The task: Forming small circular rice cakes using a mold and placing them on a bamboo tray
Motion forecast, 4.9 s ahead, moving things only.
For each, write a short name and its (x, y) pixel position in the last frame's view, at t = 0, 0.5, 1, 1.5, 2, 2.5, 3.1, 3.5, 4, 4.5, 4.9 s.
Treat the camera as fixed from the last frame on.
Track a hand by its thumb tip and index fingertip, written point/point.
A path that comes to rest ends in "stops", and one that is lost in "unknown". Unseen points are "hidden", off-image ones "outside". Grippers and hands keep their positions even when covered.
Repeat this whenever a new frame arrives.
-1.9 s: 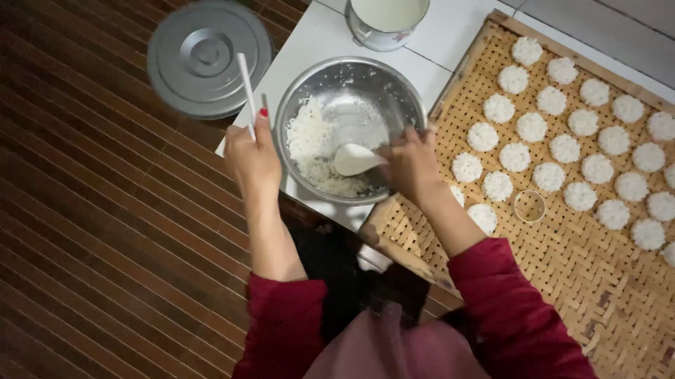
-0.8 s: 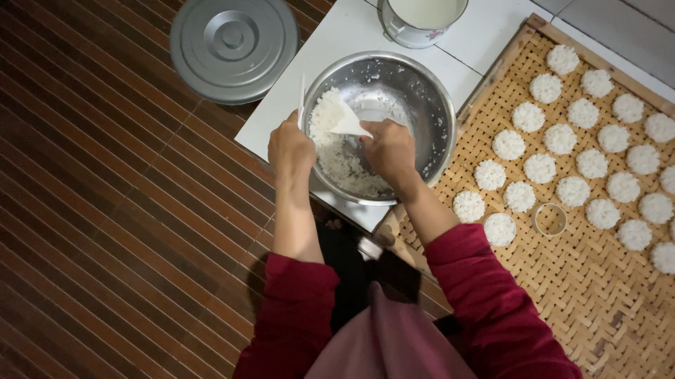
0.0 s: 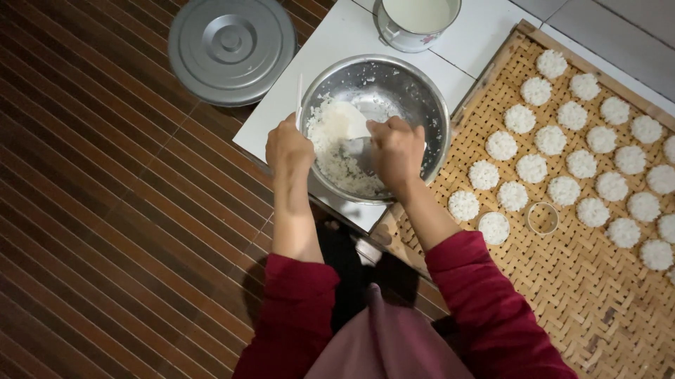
white plastic rice spoon: (353, 123) (353, 161) (361, 172) (394, 164) (562, 229) (569, 222) (574, 238) (574, 228) (584, 229) (419, 154) (405, 165)
pale pink chopstick: (298, 103) (296, 103) (298, 108) (310, 78) (418, 144) (455, 160) (451, 158) (448, 159) (444, 162) (470, 170) (464, 204)
pale pink chopstick: hidden hidden hidden (308, 102) (415, 210) (448, 206) (443, 200) (441, 202) (438, 205) (452, 232) (451, 225)
left hand: (298, 137)/(305, 121) (299, 136)/(304, 120) (297, 141)/(299, 127) (328, 94)/(326, 94) (418, 135)/(441, 151) (457, 148)/(476, 167) (452, 146)/(469, 163) (450, 147)/(467, 165) (446, 149)/(464, 166) (476, 159)/(487, 191) (484, 188)/(483, 226)
right hand: (376, 136)/(368, 126) (376, 170)/(373, 156) (387, 179)/(377, 167) (420, 189)/(416, 170) (581, 264)/(585, 246) (597, 263)/(589, 243) (607, 276)/(599, 258) (609, 268)/(598, 248) (618, 270)/(604, 250) (464, 192)/(449, 185) (465, 212)/(469, 180)

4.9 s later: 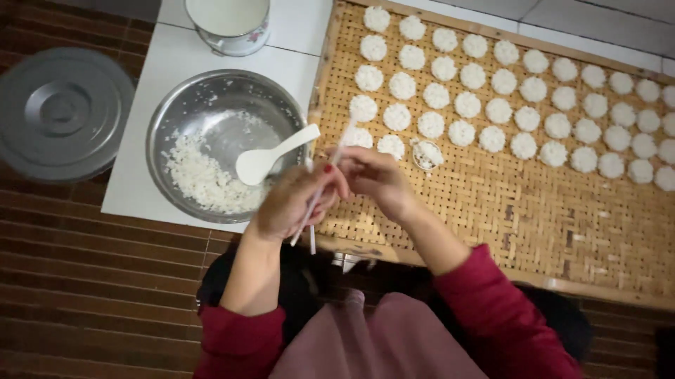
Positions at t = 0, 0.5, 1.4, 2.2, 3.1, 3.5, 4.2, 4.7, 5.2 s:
pale pink chopstick: (324, 181) (475, 184) (474, 151) (480, 150) (485, 152) (484, 158) (474, 153) (487, 157) (469, 152)
pale pink chopstick: (311, 208) (397, 200) (404, 157) (404, 157) (405, 161) (412, 166) (410, 161) (416, 164) (409, 160)
left hand: (323, 163)/(342, 196) (400, 160)/(420, 181) (406, 152)/(413, 159) (408, 152)/(414, 163) (406, 156)/(414, 167) (416, 164)/(418, 175) (412, 157)/(416, 168) (418, 164)/(419, 176) (413, 155)/(417, 164)
right hand: (337, 184)/(324, 155) (512, 167)/(494, 172) (501, 148)/(485, 149) (504, 147)/(489, 147) (507, 148)/(492, 146) (506, 151)/(492, 153) (498, 149)/(484, 150) (510, 149)/(494, 152) (487, 148)/(474, 149)

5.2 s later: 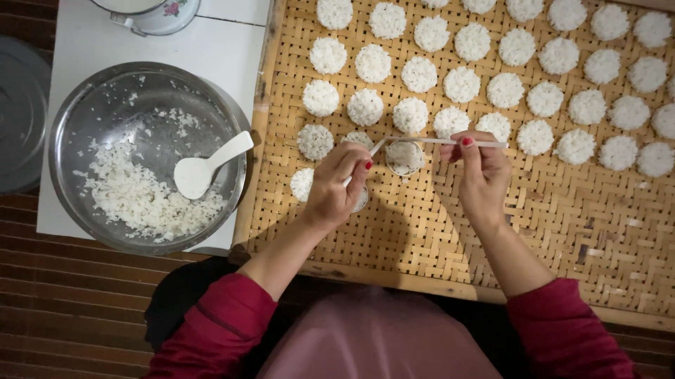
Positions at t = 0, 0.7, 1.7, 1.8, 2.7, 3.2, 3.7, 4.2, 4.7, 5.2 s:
pale pink chopstick: (446, 141) (449, 142) (452, 157) (436, 169) (433, 162) (452, 162) (441, 153) (464, 167) (473, 178) (481, 171)
pale pink chopstick: (364, 162) (363, 163) (365, 161) (365, 159) (361, 158) (360, 162) (361, 161) (377, 174) (389, 190) (387, 181)
left hand: (366, 156)/(374, 166) (366, 157)/(381, 162) (372, 161)/(377, 167) (371, 155)/(377, 162) (364, 157)/(370, 162) (364, 158)/(368, 165) (364, 156)/(370, 162) (383, 165)/(389, 174) (396, 191)/(393, 194) (390, 176)/(393, 185)
right hand: (469, 137)/(453, 138) (472, 136)/(456, 138) (472, 152)/(454, 154) (449, 165)/(433, 166) (442, 164)/(429, 163) (464, 157)/(449, 160) (459, 150)/(442, 150) (489, 162)/(473, 167) (500, 173)/(484, 176) (511, 169)/(492, 170)

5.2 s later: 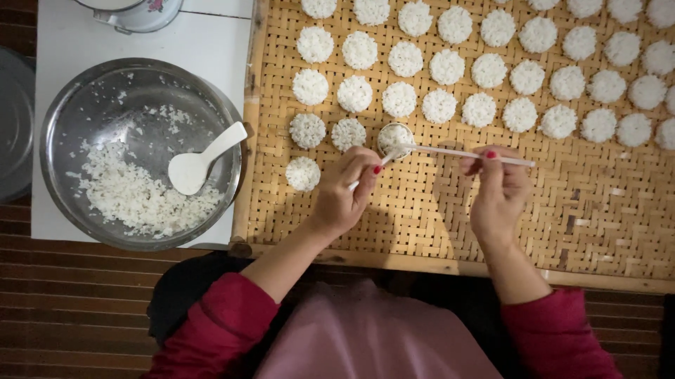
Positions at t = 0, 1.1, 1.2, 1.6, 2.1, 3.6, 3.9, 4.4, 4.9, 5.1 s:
pale pink chopstick: (467, 155) (449, 155) (453, 156) (455, 149) (462, 144) (454, 149) (458, 147) (477, 151) (464, 152) (466, 152)
pale pink chopstick: (374, 168) (363, 159) stops
left hand: (377, 163)/(381, 172) (369, 155)/(369, 164) (367, 154)/(369, 165) (367, 156)/(368, 166) (367, 155)/(369, 165) (366, 151)/(370, 163) (366, 152)/(371, 165) (362, 151)/(373, 159) stops
right hand: (496, 151)/(478, 153) (474, 153)/(458, 154) (480, 154)/(464, 155) (480, 149)/(466, 147) (491, 144)/(479, 145) (484, 149)/(470, 148) (485, 146)/(471, 145) (510, 148)/(500, 150) (496, 146)/(485, 148) (497, 147)/(488, 150)

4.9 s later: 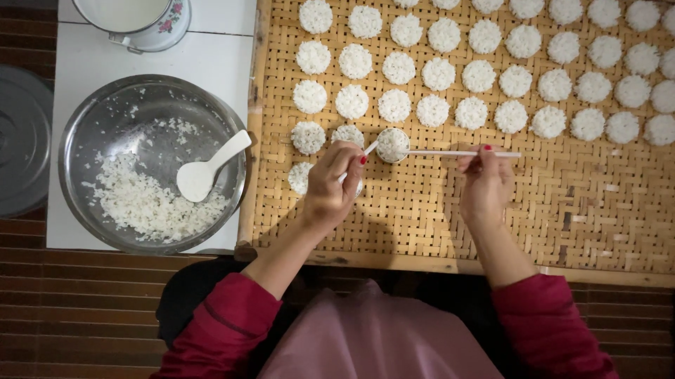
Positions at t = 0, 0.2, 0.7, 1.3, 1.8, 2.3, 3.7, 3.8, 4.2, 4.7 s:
pale pink chopstick: (458, 154) (459, 154) (461, 153) (455, 154) (461, 152) (453, 146) (452, 134) (459, 136) (463, 144) (451, 139)
right hand: (488, 146)/(477, 149) (489, 148)/(480, 151) (494, 147)/(486, 148) (485, 149)/(476, 150) (494, 146)/(484, 149) (481, 142)/(470, 144) (477, 132)/(462, 132) (485, 133)/(471, 135) (493, 138)/(481, 143) (478, 137)/(466, 138)

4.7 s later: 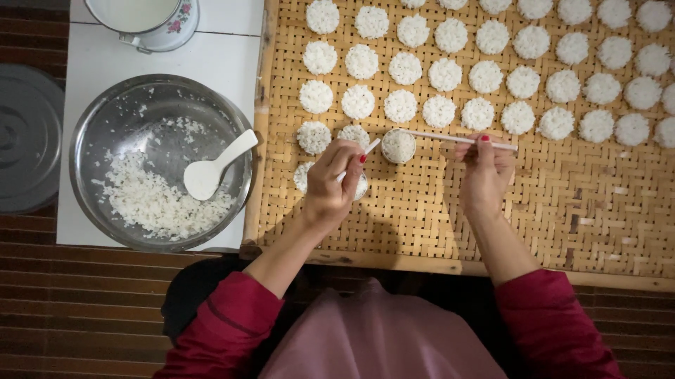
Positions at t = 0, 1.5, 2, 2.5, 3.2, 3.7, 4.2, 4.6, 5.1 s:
pale pink chopstick: (458, 139) (445, 148) (457, 148) (463, 146) (456, 140) (434, 170) (372, 162) (337, 120) (314, 96)
pale pink chopstick: (361, 157) (355, 156) (353, 156) (354, 158) (356, 157) (332, 211) (304, 216) (279, 199) (270, 184)
left hand: (358, 153)/(367, 162) (357, 149)/(363, 160) (353, 149)/(361, 161) (355, 152)/(362, 161) (355, 151)/(362, 161) (364, 158)/(372, 166) (352, 185)/(336, 205) (313, 150)/(305, 173) (299, 140)/(283, 158)
right hand: (485, 137)/(473, 138) (474, 140)/(463, 143) (490, 140)/(476, 143) (493, 140)/(484, 141) (484, 136)/(471, 139) (448, 148)/(438, 157) (415, 178)/(407, 164) (348, 201)/(365, 160) (346, 191)/(362, 153)

